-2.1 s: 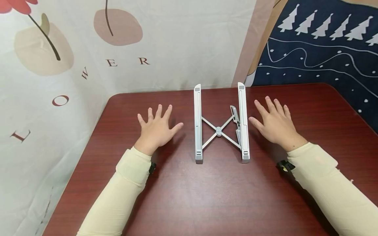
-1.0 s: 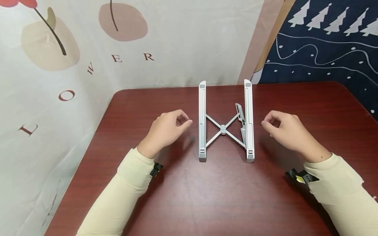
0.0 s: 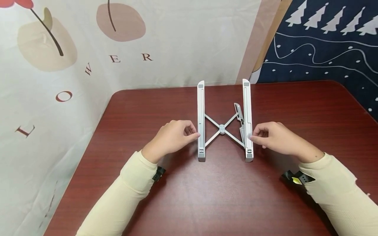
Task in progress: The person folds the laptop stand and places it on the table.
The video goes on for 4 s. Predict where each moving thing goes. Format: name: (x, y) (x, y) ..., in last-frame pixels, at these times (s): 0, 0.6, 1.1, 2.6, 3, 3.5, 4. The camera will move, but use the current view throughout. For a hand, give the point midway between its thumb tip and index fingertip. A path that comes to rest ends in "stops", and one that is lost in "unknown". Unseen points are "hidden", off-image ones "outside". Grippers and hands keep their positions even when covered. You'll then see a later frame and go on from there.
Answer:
left hand: (193, 136) (193, 144) (193, 147) stops
right hand: (248, 140) (248, 148) (248, 149) (243, 149) (242, 150) stops

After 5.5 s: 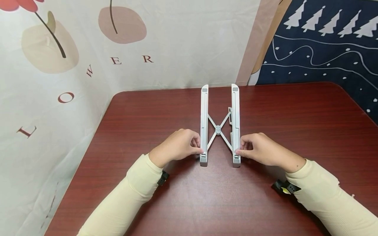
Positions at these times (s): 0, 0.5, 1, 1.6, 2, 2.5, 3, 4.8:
left hand: (195, 151) (196, 152) (197, 152) (198, 153) (199, 155) (200, 156) (202, 158) (206, 162)
right hand: (235, 153) (235, 154) (234, 155) (233, 155) (232, 156) (230, 157) (229, 159) unknown

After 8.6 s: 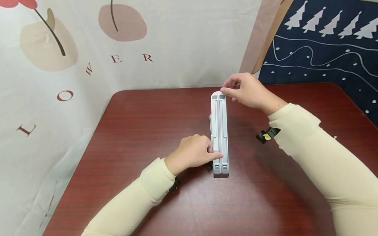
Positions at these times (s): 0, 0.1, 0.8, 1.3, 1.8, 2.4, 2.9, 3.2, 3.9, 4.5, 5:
left hand: (209, 158) (209, 158) (208, 159) (206, 157) (202, 155) (199, 152) (193, 147) stops
right hand: (217, 92) (215, 92) (210, 95) (213, 94) (217, 94) (228, 96) (233, 99) (234, 100) (237, 102) (233, 119) (232, 121)

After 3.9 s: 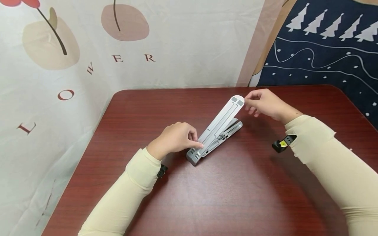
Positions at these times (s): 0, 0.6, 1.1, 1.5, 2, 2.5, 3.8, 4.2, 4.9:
left hand: (193, 147) (193, 147) (193, 147) (193, 147) (194, 148) (192, 154) (188, 148) (187, 145) (184, 136)
right hand: (239, 103) (234, 120) (233, 122) (232, 123) (233, 124) (234, 124) (239, 130) (239, 132) (240, 137)

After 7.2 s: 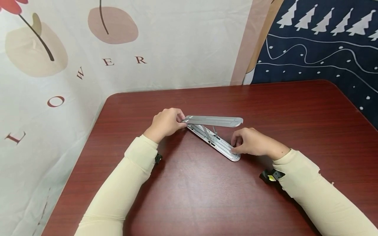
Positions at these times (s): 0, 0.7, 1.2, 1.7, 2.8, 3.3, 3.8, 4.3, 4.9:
silver folding laptop stand: (211, 130) (212, 133) (213, 136) (213, 139) (214, 143) stops
left hand: (180, 123) (184, 121) (188, 120) (191, 120) (197, 119) (195, 123) (192, 129) (198, 134) (199, 136)
right hand: (228, 150) (225, 155) (224, 160) (221, 165) (216, 171) (216, 164) (222, 141) (218, 134) (213, 137)

